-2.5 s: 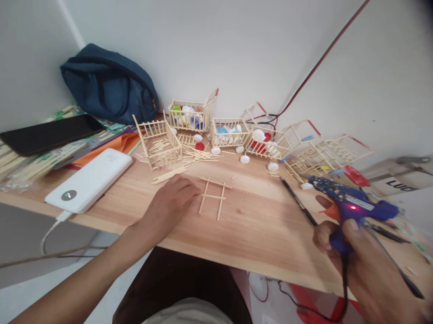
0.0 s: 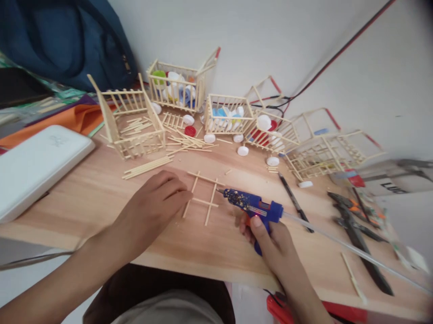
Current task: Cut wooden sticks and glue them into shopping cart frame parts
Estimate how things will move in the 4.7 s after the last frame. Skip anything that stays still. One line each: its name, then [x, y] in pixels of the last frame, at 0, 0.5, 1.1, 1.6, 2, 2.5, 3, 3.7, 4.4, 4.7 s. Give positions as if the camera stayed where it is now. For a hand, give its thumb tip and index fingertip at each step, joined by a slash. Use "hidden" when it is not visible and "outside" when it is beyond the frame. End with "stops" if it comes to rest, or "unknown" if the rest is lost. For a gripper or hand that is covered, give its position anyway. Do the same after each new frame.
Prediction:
short wooden stick: [204, 202] [205, 201] [206, 203] [204, 200] [174, 208] [156, 189] stops
left hand: [188, 201]/[193, 202] [188, 201]/[196, 200] [187, 201]/[193, 203] [183, 197]/[189, 200] [167, 190]/[178, 189] [196, 222]/[212, 214] stops
right hand: [252, 219]/[244, 230] [254, 218]/[245, 231] [252, 217]/[245, 234] [250, 219]/[244, 232] [251, 220]/[245, 232] [250, 220]/[244, 232] [249, 219]/[245, 231] [249, 219]/[248, 232] [248, 219]/[252, 237] [248, 220]/[248, 233]

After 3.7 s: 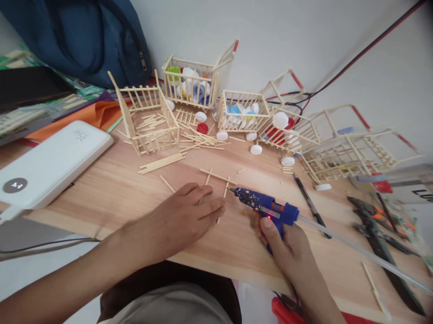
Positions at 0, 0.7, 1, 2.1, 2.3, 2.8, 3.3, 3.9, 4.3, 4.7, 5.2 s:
blue hot glue gun: [268, 207] [269, 206] [269, 207] [275, 207] [278, 203] [270, 206] [273, 204] [247, 199] stops
right hand: [263, 219]/[260, 232] [262, 220]/[264, 238] [262, 220]/[260, 233] [266, 221]/[266, 242] [268, 216]/[265, 236] [261, 219]/[261, 236] [265, 216]/[261, 236] [238, 210]/[244, 231] stops

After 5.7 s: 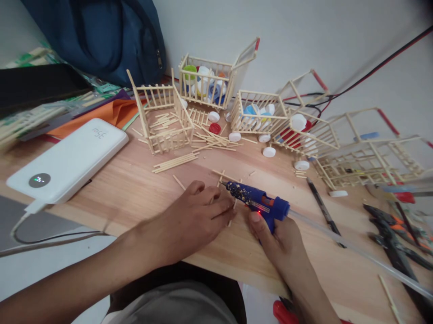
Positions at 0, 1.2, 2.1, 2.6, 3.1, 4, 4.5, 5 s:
blue hot glue gun: [260, 202] [261, 203] [381, 244] [359, 241] [396, 259] [372, 244] stops
short wooden stick: [181, 184] [181, 184] [192, 198] [192, 194] [232, 193] [228, 186] stops
left hand: [224, 220]/[236, 212] [226, 221]/[237, 213] [184, 191]/[198, 190] [185, 188]/[184, 191] [218, 186]/[216, 190] [210, 173]/[214, 178] [210, 178]/[211, 178] [209, 176]/[210, 177]
right hand: [252, 211]/[260, 236] [253, 211]/[263, 235] [380, 253]/[389, 254] [358, 258]/[365, 247] [354, 256]/[345, 237] [254, 198]/[250, 198] stops

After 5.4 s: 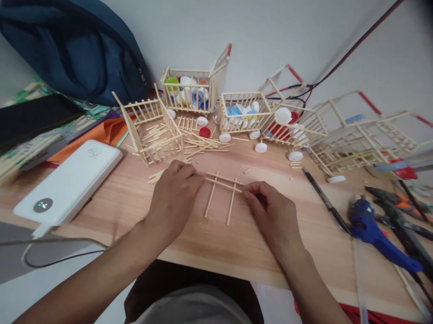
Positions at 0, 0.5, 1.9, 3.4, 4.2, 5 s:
left hand: [203, 181]/[206, 183] [201, 182]/[205, 184] [199, 182]/[204, 184] [209, 188]/[213, 185] [209, 189]/[213, 186] [227, 206]/[228, 184]
right hand: [247, 193]/[245, 194] [247, 192]/[245, 193] [247, 191]/[245, 193] [247, 195]/[248, 196] [249, 195]/[251, 188] [226, 212]/[226, 183]

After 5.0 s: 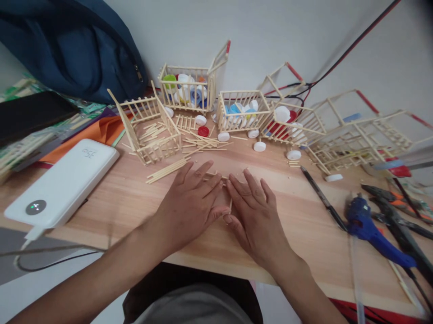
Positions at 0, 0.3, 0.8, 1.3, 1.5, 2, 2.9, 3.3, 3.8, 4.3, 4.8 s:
left hand: [226, 206]/[227, 184] [227, 204]/[226, 183] [222, 200]/[227, 185] [217, 196]/[224, 185] [208, 194]/[217, 179] [211, 199]/[214, 182] [215, 201]/[220, 183] [213, 199]/[220, 184] [212, 197]/[220, 185] [213, 200]/[220, 187] [213, 202]/[221, 186]

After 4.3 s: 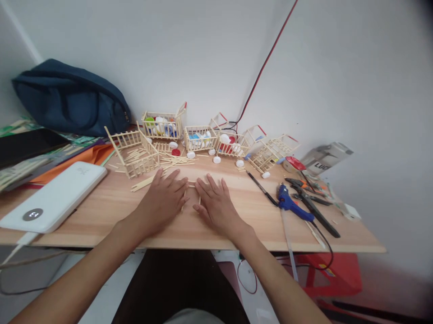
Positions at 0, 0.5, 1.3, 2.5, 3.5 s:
left hand: [186, 195]/[191, 188] [186, 196]/[191, 187] [186, 194]/[190, 187] [185, 196]/[189, 188] [148, 184]/[150, 189]
right hand: [195, 205]/[195, 185] [198, 203]/[197, 184] [197, 204]/[196, 185] [198, 204]/[196, 186] [300, 210]/[296, 194]

